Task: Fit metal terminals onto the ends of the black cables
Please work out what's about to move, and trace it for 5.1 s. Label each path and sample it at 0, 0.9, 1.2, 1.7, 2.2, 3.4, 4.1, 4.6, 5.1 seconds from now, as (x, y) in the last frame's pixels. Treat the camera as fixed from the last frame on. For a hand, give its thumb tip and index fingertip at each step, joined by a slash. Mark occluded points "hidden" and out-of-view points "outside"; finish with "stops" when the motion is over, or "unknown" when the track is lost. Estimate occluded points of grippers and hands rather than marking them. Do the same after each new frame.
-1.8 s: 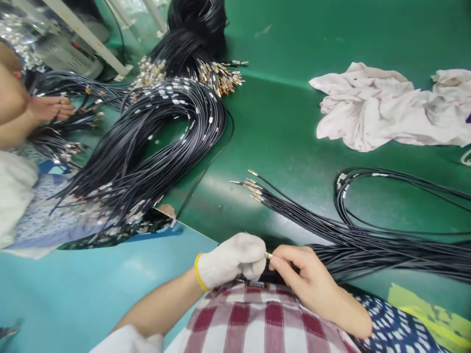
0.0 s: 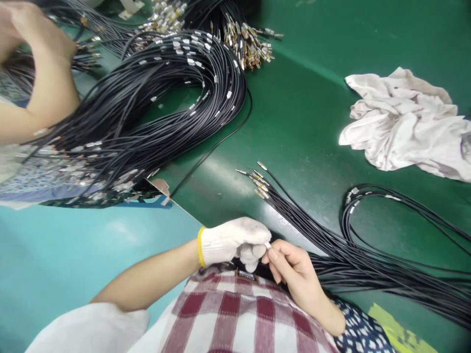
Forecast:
black cable with metal terminal: hidden hidden hidden hidden (280, 210) (271, 238) (239, 244) (239, 249) (245, 255)
left hand: (273, 235)/(257, 253) (272, 233)/(253, 253) (273, 237)/(252, 254) (256, 226)/(242, 252) (244, 245)/(247, 245) (228, 218)/(233, 231) (227, 240)/(222, 261) (234, 244)/(224, 265) (247, 245)/(229, 274)
right hand: (271, 248)/(265, 265) (269, 248)/(266, 267) (269, 248)/(265, 266) (259, 257)/(253, 270) (288, 214)/(289, 212) (295, 250)/(294, 258) (240, 242)/(244, 267) (239, 247)/(244, 268) (245, 255)/(249, 279)

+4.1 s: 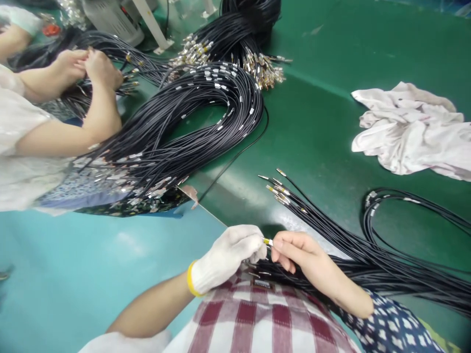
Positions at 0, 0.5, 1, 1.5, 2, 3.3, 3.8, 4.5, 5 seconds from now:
black cable with metal terminal: (271, 243) (270, 248) (278, 253) (281, 255) (281, 256) hidden hidden hidden hidden
black cable with metal terminal: hidden hidden hidden hidden hidden (293, 214) (318, 227) (288, 265) (290, 280)
left hand: (259, 240)/(257, 259) (264, 244)/(258, 263) (281, 243)/(264, 271) (282, 246)/(267, 276) (284, 250)/(265, 276) (278, 245)/(274, 255) (274, 232)/(277, 241) (277, 258)/(273, 272) (282, 280)/(278, 293)
right hand: (272, 241)/(276, 265) (271, 246)/(275, 267) (279, 253)/(282, 277) (281, 254)/(286, 279) (282, 256)/(290, 280) (297, 213)/(297, 213) (321, 231)/(321, 233) (290, 267)/(295, 284) (291, 283)/(306, 307)

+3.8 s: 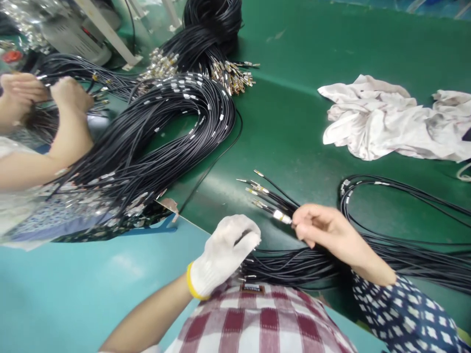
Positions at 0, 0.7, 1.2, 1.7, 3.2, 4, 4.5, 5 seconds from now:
black cable with metal terminal: (290, 222) (267, 264) (269, 279) (268, 276) hidden hidden hidden hidden
black cable with metal terminal: hidden hidden hidden hidden (273, 229) (241, 253) (242, 261) (247, 250)
left hand: (252, 233)/(256, 241) (255, 258)/(251, 273) (262, 280)/(258, 293) (261, 277)/(255, 290) (231, 222)/(240, 226) (227, 248)/(225, 264) (235, 258)/(233, 276) (243, 244)/(240, 261)
right hand: (292, 224)/(293, 226) (268, 265)/(274, 281) (269, 281)/(285, 302) (268, 279)/(285, 301) (292, 233)/(295, 234) (244, 253)/(247, 269) (240, 268)/(253, 291) (246, 255)/(247, 279)

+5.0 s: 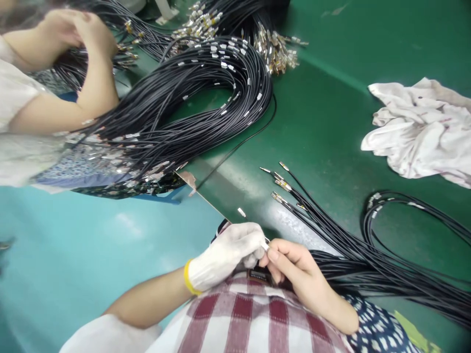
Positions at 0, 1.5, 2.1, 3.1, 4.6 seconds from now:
black cable with metal terminal: hidden hidden (302, 231) (291, 251) (292, 242)
left hand: (264, 236)/(258, 252) (269, 229)/(271, 233) (279, 222)/(281, 226) (282, 245)/(278, 258) (296, 234)/(281, 252)
right hand: (269, 248)/(263, 271) (278, 239)/(283, 229) (310, 236)/(310, 235) (292, 249)/(294, 271) (292, 243)/(295, 264)

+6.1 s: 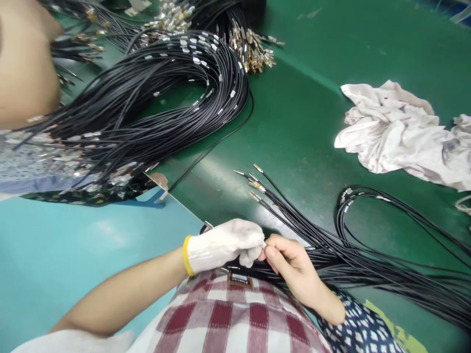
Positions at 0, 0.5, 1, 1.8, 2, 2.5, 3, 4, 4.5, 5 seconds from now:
black cable with metal terminal: hidden hidden (270, 212) (253, 242) (251, 244) (252, 246) (251, 247) (251, 246) (250, 277) (249, 278)
left hand: (267, 238)/(252, 255) (267, 241)/(249, 257) (258, 251)/(260, 252) (241, 232)/(235, 245) (244, 238)/(240, 250) (246, 238)/(237, 252) (249, 240)/(237, 252) (253, 240)/(239, 250) (243, 278)/(235, 289) (270, 220)/(278, 239)
right hand: (265, 247)/(261, 264) (264, 247)/(261, 265) (276, 213)/(277, 214) (251, 241)/(255, 262) (253, 242)/(255, 266) (250, 246)/(256, 267) (251, 247)/(260, 268) (250, 247)/(255, 268) (249, 280)/(265, 300) (248, 278)/(260, 303)

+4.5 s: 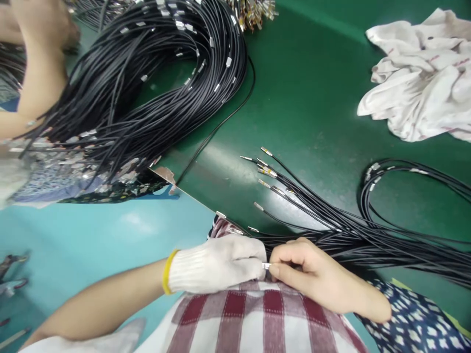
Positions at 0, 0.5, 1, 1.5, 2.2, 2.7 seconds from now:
left hand: (262, 268)/(254, 278) (287, 208)/(297, 228) (286, 187)/(314, 219) (286, 188)/(317, 218) (291, 189)/(318, 222) (286, 187)/(313, 216)

